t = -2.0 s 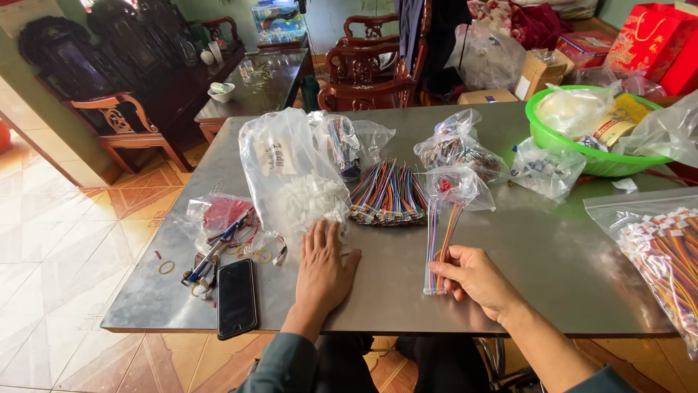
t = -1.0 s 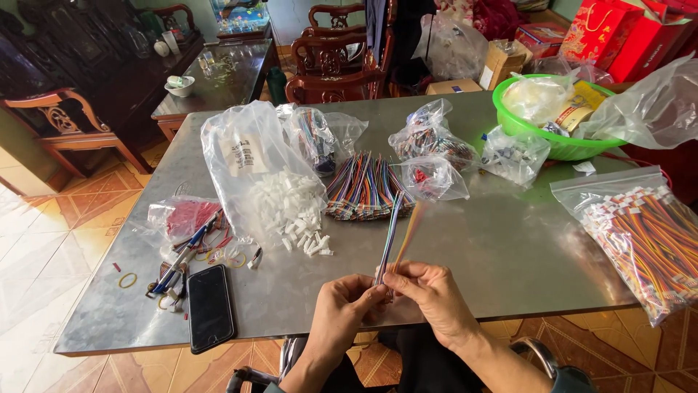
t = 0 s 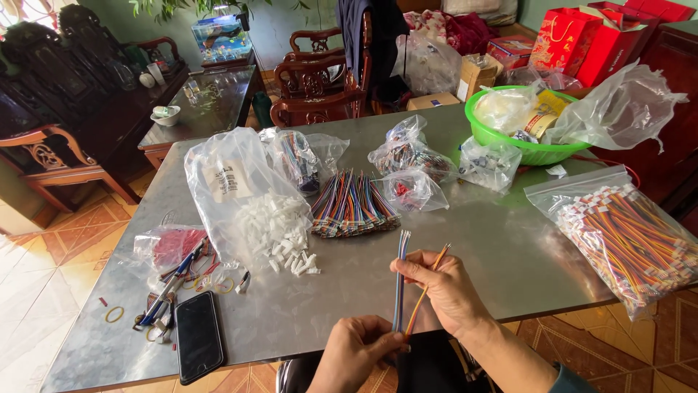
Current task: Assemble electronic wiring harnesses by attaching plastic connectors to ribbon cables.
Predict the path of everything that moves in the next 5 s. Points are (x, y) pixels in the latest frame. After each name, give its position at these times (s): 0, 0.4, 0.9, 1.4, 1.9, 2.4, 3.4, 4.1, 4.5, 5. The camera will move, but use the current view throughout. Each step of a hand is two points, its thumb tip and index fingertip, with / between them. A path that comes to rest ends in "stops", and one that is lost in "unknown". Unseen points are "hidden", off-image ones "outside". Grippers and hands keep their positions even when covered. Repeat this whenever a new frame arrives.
rainbow ribbon cable: (408, 290) (398, 323) (406, 341) (414, 340) (377, 280) (381, 269) (381, 278) (384, 279) (383, 275) (377, 282)
left hand: (405, 335)/(404, 340) (379, 285)/(379, 281) (374, 290)/(373, 298) (372, 290)/(371, 300) (355, 282)/(353, 292) (316, 277)/(315, 277) (351, 275)/(357, 270) (353, 278)/(360, 271) (358, 287)/(364, 273) (357, 291)/(363, 277)
right hand: (396, 266)/(394, 266) (374, 291)/(378, 299) (369, 309)/(364, 311) (373, 310)/(385, 314) (360, 288)/(362, 300) (370, 280)/(375, 290) (368, 284)/(381, 296) (372, 284)/(383, 297) (377, 285)/(392, 298) (372, 284)/(383, 296)

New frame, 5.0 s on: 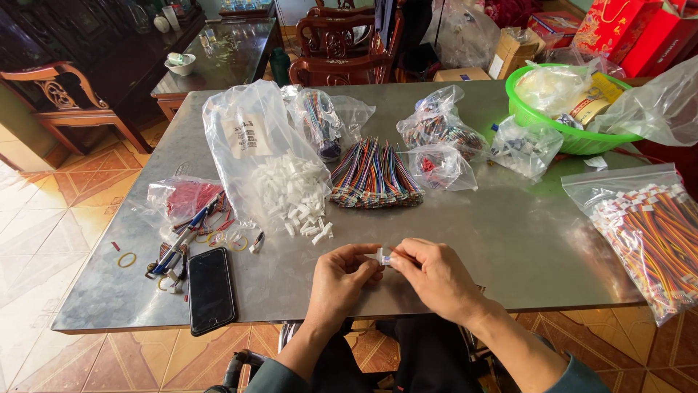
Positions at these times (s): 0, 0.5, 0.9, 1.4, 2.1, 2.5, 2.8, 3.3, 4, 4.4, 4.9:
rainbow ribbon cable: (397, 258) (396, 255) (399, 259) (397, 255) (397, 258) (393, 258) (394, 257) (388, 263) (393, 260) (425, 269) (387, 238)
white plastic connector: (381, 257) (379, 255) (379, 256) (380, 255) (378, 254) (377, 254) (378, 253) (378, 252) (379, 252) (421, 214) (368, 187)
left hand: (375, 264)/(382, 250) (375, 261)/(380, 248) (372, 262)/(382, 251) (377, 260)/(382, 248) (375, 258)/(379, 247) (375, 260)/(379, 248) (371, 250)/(380, 255) (377, 255)/(380, 268) (374, 254)/(374, 269) (439, 312)/(410, 318) (400, 273)/(395, 287)
right hand: (392, 259)/(402, 272) (391, 258)/(397, 272) (390, 260)/(393, 273) (388, 255)/(387, 269) (386, 260)/(384, 271) (384, 263)/(384, 275) (386, 258)/(384, 273) (385, 263)/(384, 273) (384, 266)/(392, 285) (422, 228)/(414, 235) (389, 268)/(386, 267)

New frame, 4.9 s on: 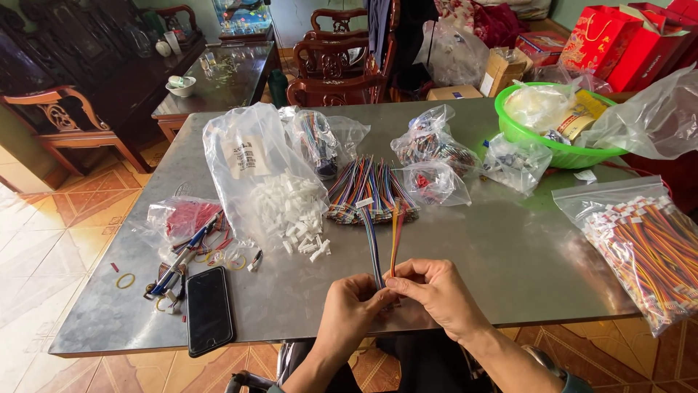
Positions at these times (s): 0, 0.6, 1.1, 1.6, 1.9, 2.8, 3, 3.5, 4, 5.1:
rainbow ribbon cable: (384, 253) (407, 280) (403, 329) (413, 309) (419, 314) (418, 317) (419, 319) (425, 331) (433, 335) (480, 276)
white plastic connector: (364, 203) (393, 230) (386, 249) (379, 267) (374, 279) (375, 274) (377, 275) (379, 272) (376, 272) (432, 247)
left hand: (398, 287)/(393, 302) (417, 326)/(403, 328) (384, 273)/(373, 278) (387, 284)/(382, 268) (371, 273)/(376, 263) (371, 272)/(377, 264) (374, 274)/(378, 267) (380, 277)/(382, 266) (377, 276)/(378, 266) (374, 268)/(378, 270)
right hand: (387, 282)/(384, 282) (410, 257)/(406, 262) (382, 291)/(388, 300) (390, 269)/(390, 280) (393, 267)/(391, 274) (390, 271)/(387, 279) (392, 271)/(389, 281) (395, 273)/(399, 286) (389, 274)/(392, 282) (374, 205)/(401, 209)

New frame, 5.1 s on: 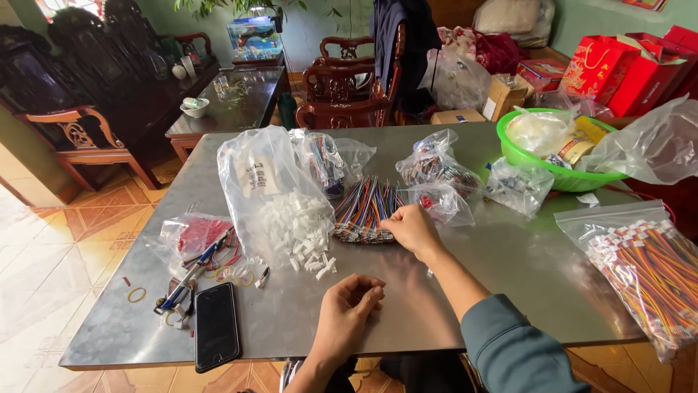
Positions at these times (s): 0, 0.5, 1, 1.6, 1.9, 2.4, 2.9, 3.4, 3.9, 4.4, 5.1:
rainbow ribbon cable: hidden (386, 195) (376, 259) (374, 263) (380, 255) (347, 250) (387, 285) (395, 288) (409, 290) (414, 291) (421, 294)
rainbow ribbon cable: hidden hidden (387, 225) (372, 220) (370, 205) (413, 252) stops
left hand: (380, 288)/(384, 290) (381, 290)/(385, 292) (387, 291)/(391, 294) (371, 294)/(381, 289) (369, 292)/(377, 295) (366, 284)/(363, 267) (391, 322)/(373, 284) (396, 327)/(379, 286) (401, 335)/(385, 282) (401, 335)/(388, 286) (404, 344)/(392, 286)
right hand: (380, 226)/(406, 230) (397, 209)/(403, 220) (383, 313)/(395, 320) (400, 226)/(395, 230) (397, 183)/(384, 182) (407, 193)/(404, 203) (389, 316)/(392, 324) (392, 320)/(390, 327) (392, 326)/(389, 321) (397, 318)/(393, 317) (398, 313)/(407, 320)

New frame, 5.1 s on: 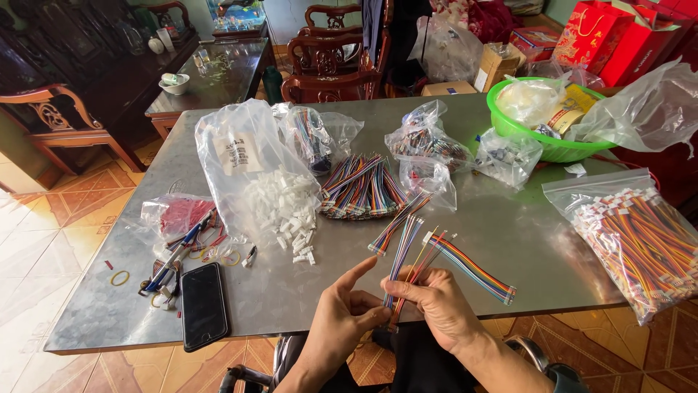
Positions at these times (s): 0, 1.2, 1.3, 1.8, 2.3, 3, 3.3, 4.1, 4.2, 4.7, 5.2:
rainbow ribbon cable: (406, 265) (386, 278) (381, 275) (395, 282) (391, 265) (388, 270) (389, 270) (391, 277) stops
white plastic connector: hidden hidden hidden hidden (353, 270) (364, 269) (365, 269) (367, 272) stops
left hand: (389, 314)/(378, 259) (368, 272)/(364, 288) (363, 271)/(360, 287) (301, 262)/(297, 263) (356, 276)/(356, 265) (360, 267)/(368, 260) (361, 268)/(370, 260) (362, 274)/(367, 265) (362, 274)/(367, 265) (362, 275)/(367, 265) (366, 278)/(372, 267)
right hand: (383, 284)/(392, 291) (371, 286)/(383, 300) (368, 283)/(373, 296) (377, 276)/(382, 287) (378, 274)/(382, 285) (376, 278)/(386, 289) (377, 279)/(386, 290) (378, 280)/(389, 293) (378, 280)/(385, 291) (377, 280)/(379, 289) (379, 283)/(391, 294)

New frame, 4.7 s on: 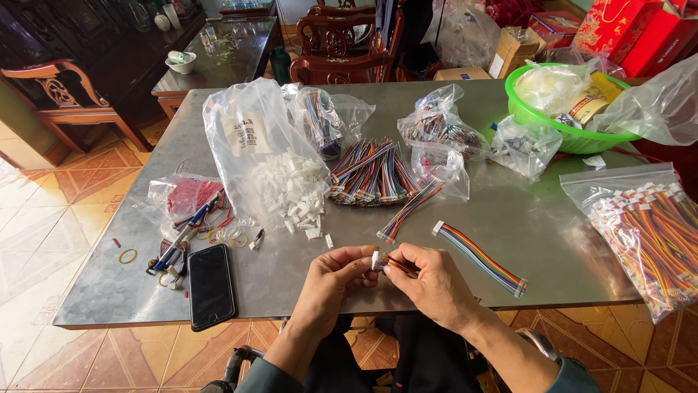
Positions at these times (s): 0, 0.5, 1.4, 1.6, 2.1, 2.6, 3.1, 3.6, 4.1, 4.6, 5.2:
rainbow ribbon cable: (400, 265) (398, 265) (395, 266) (394, 264) (393, 265) (385, 267) (382, 262) (386, 264) (391, 262) (413, 281) (389, 235)
white plastic connector: (375, 260) (378, 263) (381, 266) (378, 262) (376, 261) (378, 255) (375, 253) (379, 255) (380, 256) (380, 224) (380, 188)
left hand: (371, 262)/(376, 252) (375, 265)/(381, 254) (372, 271)/(383, 259) (373, 266)/(380, 255) (371, 267)/(378, 255) (377, 258)/(377, 272) (372, 252)/(373, 270) (375, 255)/(376, 268) (375, 254)/(373, 271) (387, 258)/(399, 250) (398, 278)/(393, 294)
right hand: (386, 268)/(388, 276) (388, 271)/(400, 283) (386, 268)/(394, 282) (385, 266)/(388, 279) (386, 269)/(385, 283) (381, 268)/(379, 276) (382, 266)/(376, 275) (381, 266)/(382, 278) (384, 262)/(381, 276) (397, 242)/(395, 244) (389, 270)/(389, 278)

